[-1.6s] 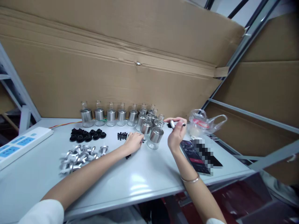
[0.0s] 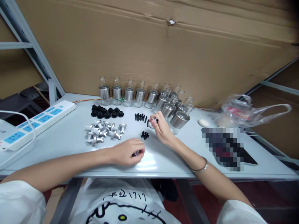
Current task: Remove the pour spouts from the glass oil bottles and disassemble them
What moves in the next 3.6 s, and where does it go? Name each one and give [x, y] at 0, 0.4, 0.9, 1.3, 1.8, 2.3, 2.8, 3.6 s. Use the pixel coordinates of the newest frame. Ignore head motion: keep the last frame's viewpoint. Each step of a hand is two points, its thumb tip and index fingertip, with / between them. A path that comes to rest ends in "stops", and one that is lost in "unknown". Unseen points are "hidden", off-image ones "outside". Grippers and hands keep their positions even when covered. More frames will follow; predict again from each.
silver pour spout with black stopper: [152, 122] [143, 143] [141, 139] [140, 137] [140, 137] [141, 137] [140, 138] [138, 135]
short black plastic tube: [154, 124] [154, 124] [154, 124] [154, 124] [154, 124] [152, 123] [147, 121] [148, 123]
left hand: [142, 156]/[141, 157] [144, 152]/[144, 144] [145, 144]/[141, 149] [141, 133]/[138, 143] [141, 134]/[138, 145] [141, 135]/[137, 145] [141, 133]/[138, 146] [141, 133]/[140, 142]
right hand: [151, 121]/[149, 123] [146, 146]/[139, 140] [146, 139]/[142, 130] [153, 120]/[150, 126] [155, 140]/[151, 142] [154, 128]/[151, 127] [150, 125]/[146, 123] [150, 130]/[150, 137]

